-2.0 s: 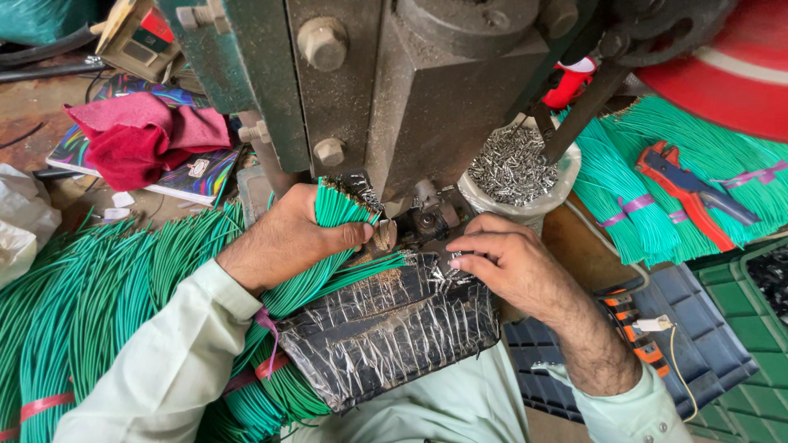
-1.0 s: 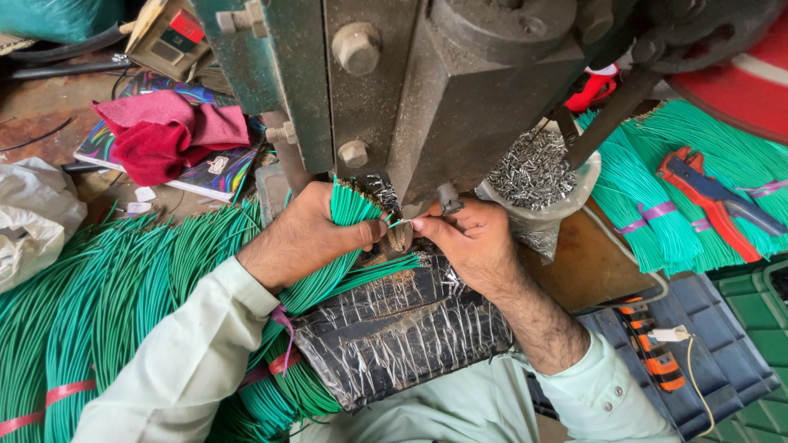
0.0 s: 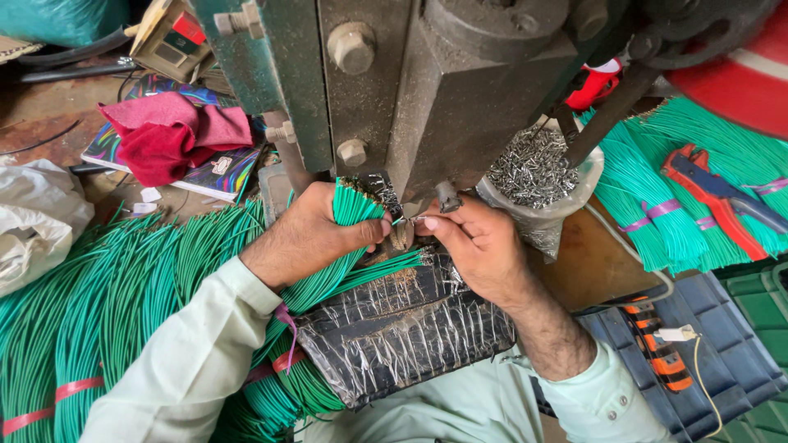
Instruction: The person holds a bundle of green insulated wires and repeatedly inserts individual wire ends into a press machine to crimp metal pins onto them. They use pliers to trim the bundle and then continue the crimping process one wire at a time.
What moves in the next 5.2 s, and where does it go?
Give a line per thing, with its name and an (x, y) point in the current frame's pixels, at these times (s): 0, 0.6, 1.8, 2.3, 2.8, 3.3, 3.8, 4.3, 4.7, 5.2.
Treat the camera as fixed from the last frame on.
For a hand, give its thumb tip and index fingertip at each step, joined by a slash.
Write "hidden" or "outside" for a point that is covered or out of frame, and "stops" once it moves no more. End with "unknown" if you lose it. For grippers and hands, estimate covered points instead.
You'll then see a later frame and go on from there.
left hand: (384, 234)/(387, 229) (386, 230)/(385, 230) (384, 230)/(379, 238) (387, 236)/(387, 233) (384, 231)/(379, 237) (388, 230)/(379, 238) (392, 243)/(384, 248) (385, 231)/(378, 241) stops
right hand: (435, 225)/(426, 218) (425, 228)/(422, 222) (423, 219)/(419, 218) (470, 261)/(468, 250) (428, 223)/(425, 220) (429, 236)/(422, 225) (461, 253)/(458, 247) (424, 225)/(424, 226) (434, 242)/(426, 230) (449, 239)/(441, 224)

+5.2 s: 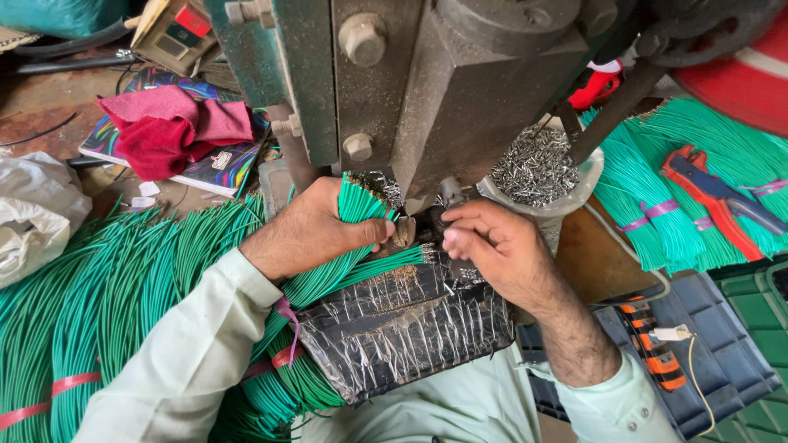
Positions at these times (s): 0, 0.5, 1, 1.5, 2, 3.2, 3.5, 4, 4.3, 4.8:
single green wire: hidden hidden hidden hidden hidden (400, 221) (392, 244) hidden hidden hidden
right hand: (452, 233)/(445, 219) (424, 219)/(423, 216) (446, 271)/(440, 262) (450, 227)/(438, 220) (427, 215)/(421, 216) (424, 219)/(429, 218) (442, 240)/(432, 230) (459, 233)/(452, 225) (435, 218)/(430, 213) (433, 235)/(427, 223)

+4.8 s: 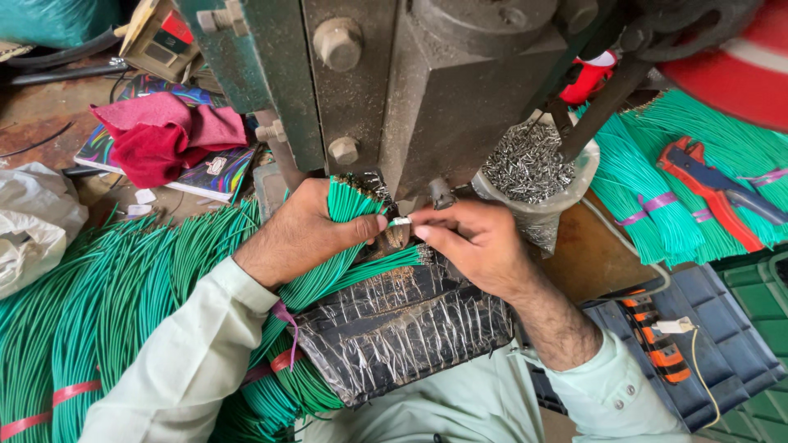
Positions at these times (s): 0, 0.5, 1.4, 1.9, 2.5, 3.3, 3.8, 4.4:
right hand: (425, 234)/(418, 223) (456, 229)/(450, 227) (429, 236)/(420, 224) (449, 227)/(444, 222) (419, 213)/(414, 212) (444, 221)/(433, 216) (419, 216)/(413, 213) (486, 235)/(485, 222)

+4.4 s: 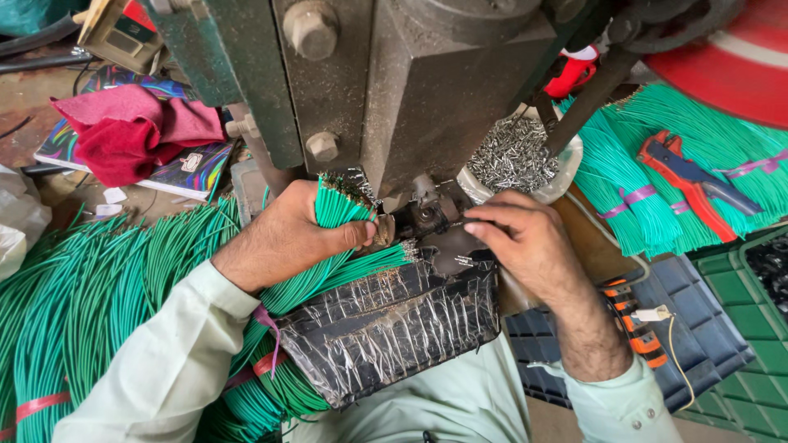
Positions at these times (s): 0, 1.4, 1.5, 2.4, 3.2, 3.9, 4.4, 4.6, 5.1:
left hand: (371, 235)/(372, 234) (366, 222)/(361, 226) (366, 221)/(362, 231) (366, 229)/(365, 230) (356, 226)/(351, 235) (364, 230)/(364, 232) (365, 226)/(357, 235) (365, 224)/(357, 234) (364, 231)/(363, 230)
right hand: (475, 230)/(474, 217) (421, 233)/(409, 218) (443, 252)/(435, 244) (465, 233)/(462, 229) (405, 213)/(403, 211) (443, 218)/(429, 214) (402, 215)/(406, 215) (406, 213)/(400, 210) (465, 299)/(458, 283)

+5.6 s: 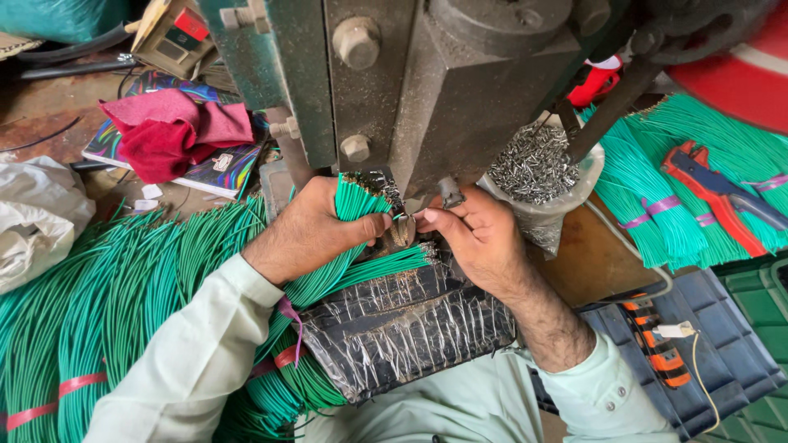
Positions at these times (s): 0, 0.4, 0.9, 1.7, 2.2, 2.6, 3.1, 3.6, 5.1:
handful of metal pins: hidden hidden (537, 172) (471, 261) (467, 277) stops
left hand: (386, 224)/(375, 232) (390, 224)/(383, 229) (393, 229)/(394, 233) (393, 240)/(386, 232) (389, 234)/(386, 243) (385, 229)/(386, 237) (385, 229)/(385, 239) (382, 223)/(389, 219) (382, 226)/(382, 234)
right hand: (434, 216)/(429, 209) (425, 217)/(421, 213) (530, 186)/(526, 164) (476, 284)/(467, 272) (504, 266)/(506, 259) (455, 216)/(446, 213) (425, 220)/(425, 219) (449, 243)/(441, 233) (431, 214)/(424, 214)

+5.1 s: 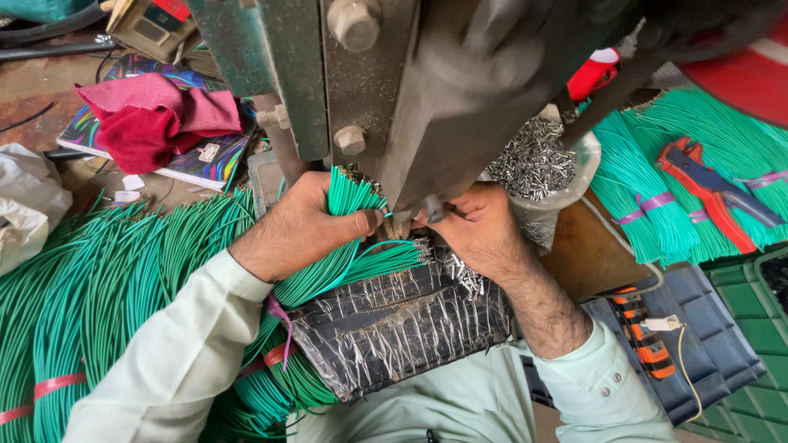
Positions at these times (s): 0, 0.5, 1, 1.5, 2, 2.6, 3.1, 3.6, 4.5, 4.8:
left hand: (375, 221)/(374, 229) (389, 233)/(397, 227) (379, 225)/(380, 225) (375, 226)/(382, 219) (376, 227)/(383, 217) (374, 223)/(379, 220) (379, 230)/(386, 224) (371, 228)/(374, 228) (382, 234)/(387, 226) (377, 230)/(380, 229)
right hand: (424, 208)/(417, 208) (466, 266)/(468, 260) (430, 213)/(426, 210) (419, 212)/(418, 209) (416, 212)/(412, 211) (419, 220)/(415, 212) (464, 242)/(463, 231) (424, 216)/(422, 213) (477, 253)/(481, 247) (444, 217)/(433, 206)

